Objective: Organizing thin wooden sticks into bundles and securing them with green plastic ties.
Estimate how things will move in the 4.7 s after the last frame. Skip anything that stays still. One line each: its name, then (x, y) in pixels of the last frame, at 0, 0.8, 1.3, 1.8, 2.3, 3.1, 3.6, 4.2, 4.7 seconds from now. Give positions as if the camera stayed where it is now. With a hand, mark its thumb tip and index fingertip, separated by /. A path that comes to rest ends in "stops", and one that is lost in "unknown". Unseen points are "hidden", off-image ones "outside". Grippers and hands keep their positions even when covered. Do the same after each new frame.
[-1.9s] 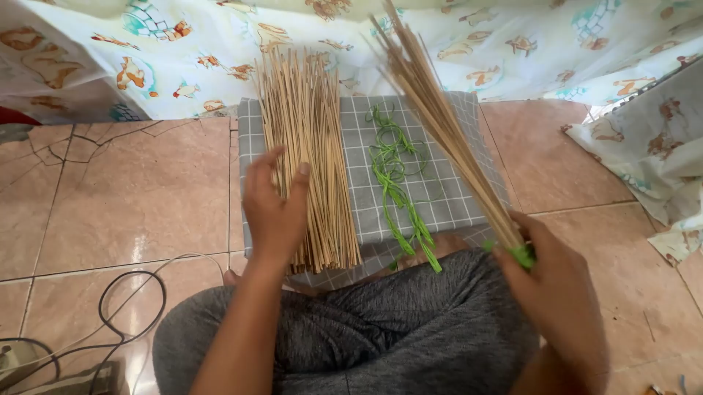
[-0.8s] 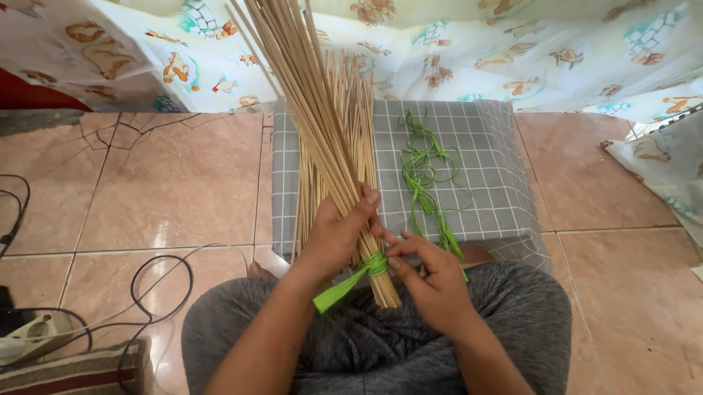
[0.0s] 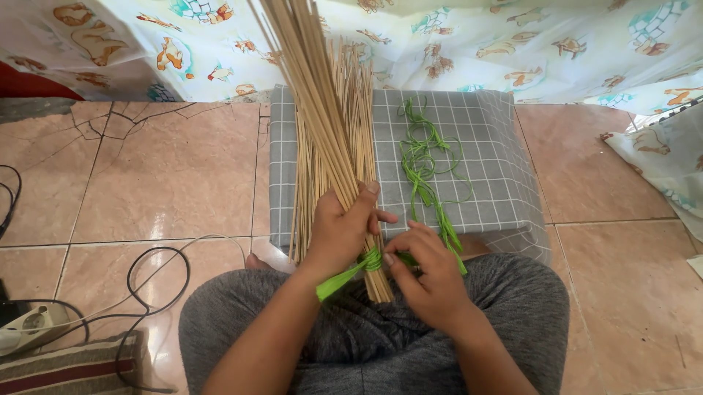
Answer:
bundle of thin wooden sticks: (327, 148) (324, 150) (349, 159) (280, 140) (294, 145) (193, 141) (288, 136) (345, 165) (329, 141)
green plastic tie: (371, 260) (367, 258) (373, 266) (372, 253) (381, 265) (490, 200) (422, 182) hidden hidden
left hand: (373, 188)/(380, 210) (361, 182)/(364, 206) (383, 190)/(384, 219) (346, 172)/(335, 207) (355, 188)/(354, 217) (275, 157)/(269, 196) (356, 182)/(359, 205) (366, 204)/(363, 185) (325, 163)/(303, 119)
right hand: (390, 259)/(389, 258) (384, 265)/(380, 250) (402, 251)/(399, 255) (496, 214)/(431, 224) (392, 239)/(368, 242) (462, 185)/(464, 171) (404, 193)/(412, 166) (360, 274)/(348, 258) (403, 238)/(401, 210)

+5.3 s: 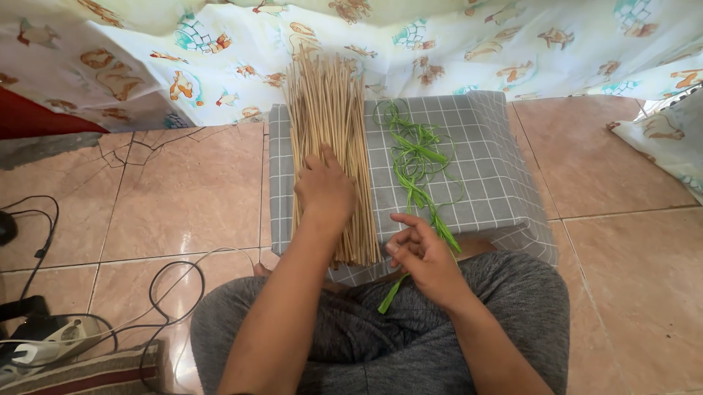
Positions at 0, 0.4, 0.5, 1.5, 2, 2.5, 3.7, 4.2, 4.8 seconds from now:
left hand: (349, 177)/(320, 148) (362, 170)/(326, 149) (354, 163)/(320, 150) (319, 172)/(311, 159) (321, 162)/(301, 153) (316, 162)/(290, 151) (335, 195)/(394, 169) (444, 250)/(449, 186) (332, 178)/(324, 176)
right hand: (390, 249)/(392, 217) (390, 247)/(391, 218) (391, 246)/(393, 218) (393, 243)/(390, 224) (417, 228)/(416, 209) (434, 250)/(422, 248) (349, 268)/(342, 193) (500, 230)/(406, 185) (419, 208)/(429, 187)

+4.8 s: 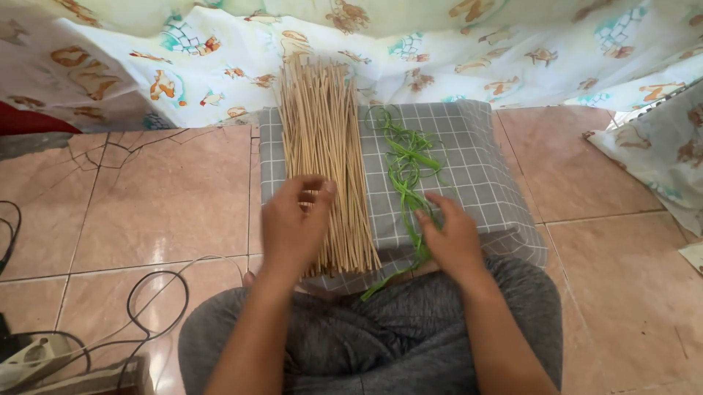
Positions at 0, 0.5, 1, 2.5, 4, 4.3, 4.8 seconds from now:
bundle of thin wooden sticks: hidden hidden hidden (325, 175) (509, 117) (518, 137) (493, 117)
left hand: (334, 186)/(324, 183) (338, 165)/(310, 184) (325, 167)/(314, 177) (323, 153)/(317, 160) (459, 209)/(459, 205) (434, 209)/(436, 203) (432, 202)/(427, 204)
right hand: (416, 216)/(426, 195) (429, 196)/(432, 186) (425, 196)/(427, 187) (393, 216)/(394, 205) (425, 165)/(430, 139) (414, 181)/(416, 163) (404, 171)/(408, 159)

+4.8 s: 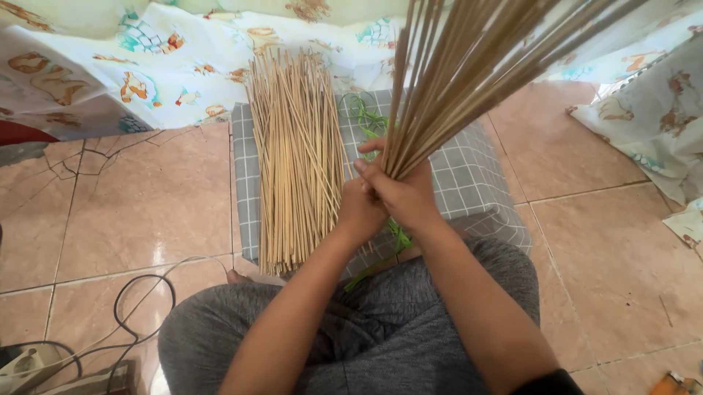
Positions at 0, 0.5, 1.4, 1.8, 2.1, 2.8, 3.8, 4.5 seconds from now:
bundle of thin wooden sticks: (445, 99) (441, 93) (473, 127) (495, 152) (495, 149) (464, 137) (462, 131) (454, 131)
small handful of thin wooden sticks: hidden hidden hidden hidden hidden hidden (255, 172) (242, 139)
left hand: (397, 191)/(394, 193) (404, 195)/(394, 193) (361, 179)/(406, 219) (304, 189)/(344, 177) (344, 187)/(357, 185) (278, 200)/(268, 200) (268, 185)/(275, 196) (267, 175)/(264, 172)
right hand: (359, 162)/(363, 149) (373, 136)/(372, 124) (420, 152)/(415, 151) (417, 163)/(418, 162) (438, 156)/(439, 148) (413, 196)/(408, 186) (410, 196)/(408, 187) (406, 197)/(406, 188)

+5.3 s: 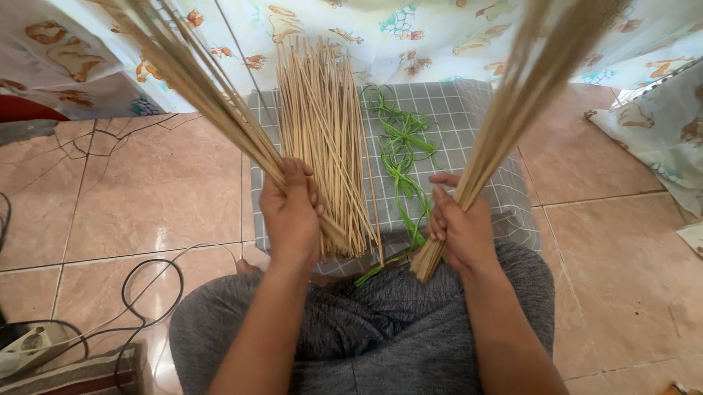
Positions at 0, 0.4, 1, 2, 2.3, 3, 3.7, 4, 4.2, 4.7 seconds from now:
bundle of thin wooden sticks: (500, 132) (536, 130) (521, 123) (443, 101) (453, 102) (518, 108) (556, 117) (666, 107) (633, 105) (606, 113)
small handful of thin wooden sticks: (236, 121) (346, 111) (400, 99) hidden hidden hidden hidden hidden hidden hidden
left hand: (285, 157)/(310, 173) (386, 155)/(402, 183) (409, 161)/(415, 176) (387, 155)/(402, 124) (385, 156)/(394, 125) (423, 223)/(413, 178) (439, 236)/(431, 194) (415, 216)/(391, 156) (417, 209)/(405, 170) (422, 213)/(413, 181)
right hand: (436, 188)/(432, 177) (440, 157)/(430, 154) (410, 165)/(401, 160) (389, 174)/(390, 148) (380, 170)/(384, 169) (420, 162)/(431, 139) (422, 174)/(435, 158) (540, 121)/(555, 118) (517, 143)/(526, 139) (509, 145)/(515, 139)

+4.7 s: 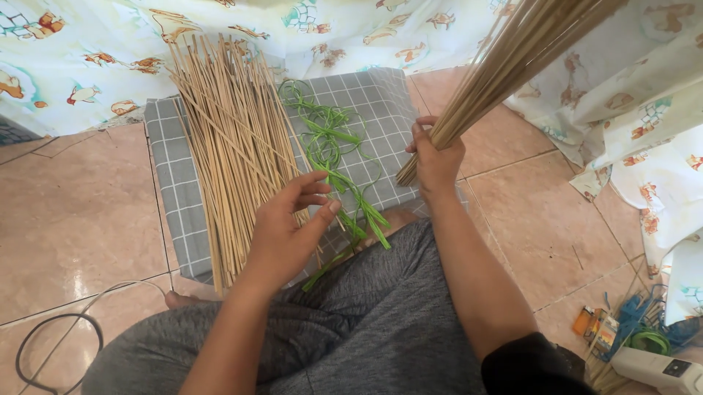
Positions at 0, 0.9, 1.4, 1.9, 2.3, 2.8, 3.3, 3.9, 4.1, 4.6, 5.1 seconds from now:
bundle of thin wooden sticks: (489, 88) (509, 85) (455, 100) (463, 100) (384, 110) (219, 143) (231, 115) (365, 108) (370, 110) (251, 103) (251, 85)
thin green plastic tie: hidden hidden hidden hidden hidden hidden (343, 228) (363, 190) (365, 186) (340, 171) (297, 192)
left hand: (340, 207)/(327, 177) (338, 206)/(326, 180) (382, 248)/(351, 175) (364, 265)/(361, 270) (361, 258)/(353, 213) (318, 219)/(320, 224) (302, 208)/(306, 211) (350, 223)/(346, 206) (356, 223)/(358, 215) (280, 193)/(284, 202) (280, 194)/(287, 205)
right hand: (416, 127)/(421, 120) (412, 131)/(414, 125) (368, 159)/(365, 148) (387, 152)/(383, 121) (312, 165)/(310, 144) (335, 156)/(331, 143) (341, 167)/(340, 155) (379, 154)/(370, 148) (379, 155)/(374, 150) (398, 137)/(391, 132) (304, 201)/(294, 175)

